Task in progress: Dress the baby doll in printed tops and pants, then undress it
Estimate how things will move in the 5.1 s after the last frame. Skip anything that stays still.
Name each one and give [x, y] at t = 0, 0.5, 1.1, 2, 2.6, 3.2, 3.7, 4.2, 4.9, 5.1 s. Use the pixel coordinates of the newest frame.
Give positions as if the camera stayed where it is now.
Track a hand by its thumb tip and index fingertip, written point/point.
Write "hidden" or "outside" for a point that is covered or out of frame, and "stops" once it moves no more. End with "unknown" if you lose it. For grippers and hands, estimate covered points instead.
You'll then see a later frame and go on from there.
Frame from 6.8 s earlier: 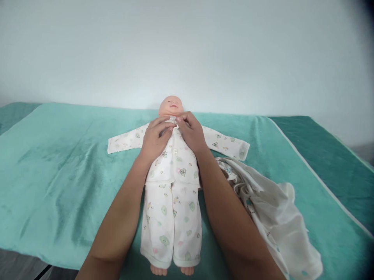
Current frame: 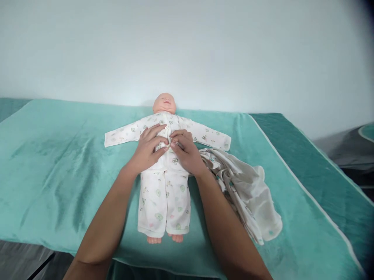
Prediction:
baby doll: [165, 150] [165, 150] [165, 150] [165, 150] [165, 150] [165, 150] [166, 148] [173, 150] [175, 149] [171, 150]
printed baby top: [167, 143] [164, 145] [162, 145] [164, 146] [167, 145] [167, 145] [166, 143] [145, 151] stops
left hand: [169, 148]/[168, 147] [164, 145]/[157, 150] [153, 141]/[154, 134] [144, 133]/[149, 124] [130, 128]/[136, 122] [134, 137]/[133, 124] [135, 136]/[134, 124] [134, 139]/[132, 126] [131, 137]/[127, 127] [128, 133]/[129, 122]
right hand: [172, 144]/[172, 148] [189, 134]/[192, 145] [188, 142]/[189, 132] [181, 126]/[176, 119] [197, 125]/[190, 122] [194, 132]/[189, 121] [139, 132]/[137, 131] [151, 131]/[148, 128] [144, 127]/[146, 124] [135, 130]/[133, 128]

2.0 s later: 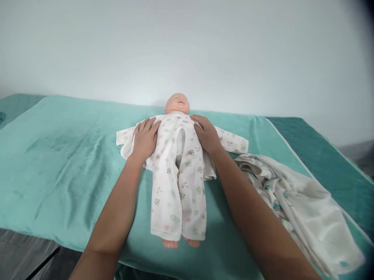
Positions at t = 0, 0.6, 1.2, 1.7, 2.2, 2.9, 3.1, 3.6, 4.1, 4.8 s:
baby doll: [178, 149] [178, 149] [178, 149] [178, 148] [185, 151] [189, 150] [184, 151] [182, 149] [184, 148] [180, 148]
printed baby top: [174, 146] [179, 144] [178, 146] [177, 142] [154, 150] [157, 150] [154, 149] [181, 147] [208, 146] [210, 147]
left hand: [157, 132]/[162, 122] [143, 126]/[148, 120] [146, 135]/[145, 121] [147, 134]/[146, 122] [146, 138]/[144, 124] [143, 135]/[140, 124] [140, 131]/[141, 120] [136, 132]/[138, 122] [188, 126]/[195, 125] [206, 132]/[205, 130]
right hand: [196, 126]/[191, 118] [212, 126]/[204, 122] [209, 133]/[204, 121] [152, 131]/[150, 129] [164, 129]/[160, 127] [158, 125]/[160, 122] [148, 128]/[146, 126] [204, 118]/[199, 112] [217, 134]/[214, 123] [216, 131]/[215, 128]

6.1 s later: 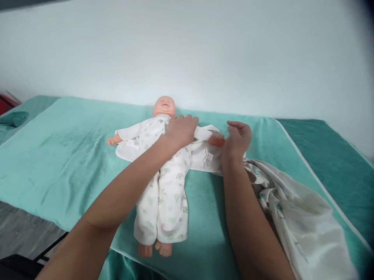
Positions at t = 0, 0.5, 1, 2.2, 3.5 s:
baby doll: [165, 152] [158, 155] stops
printed baby pants: [164, 184] [158, 181] [157, 189] [158, 200] [158, 215]
left hand: [189, 130]/[193, 124] [157, 126]/[155, 122] [164, 133]/[160, 134] [144, 167]/[139, 169] [153, 250]/[148, 192]
right hand: [227, 129]/[228, 124] [177, 133]/[180, 127] [166, 142]/[174, 135] [176, 178]/[184, 175] [165, 249]/[178, 188]

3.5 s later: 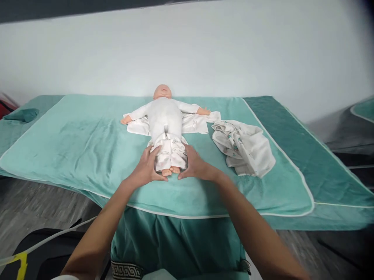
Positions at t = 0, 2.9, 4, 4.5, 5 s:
baby doll: [165, 121] [165, 121] [164, 120] [142, 111] [104, 113]
printed baby pants: [169, 154] [163, 148] [128, 138] stops
left hand: [167, 180]/[159, 146] [154, 113]/[155, 123] [160, 129]/[159, 129] [136, 109]/[139, 113] [95, 114]/[95, 117]
right hand: [176, 177]/[179, 144] [176, 113]/[165, 87] [163, 100]/[171, 92] [143, 88]/[150, 91] [119, 95]/[123, 98]

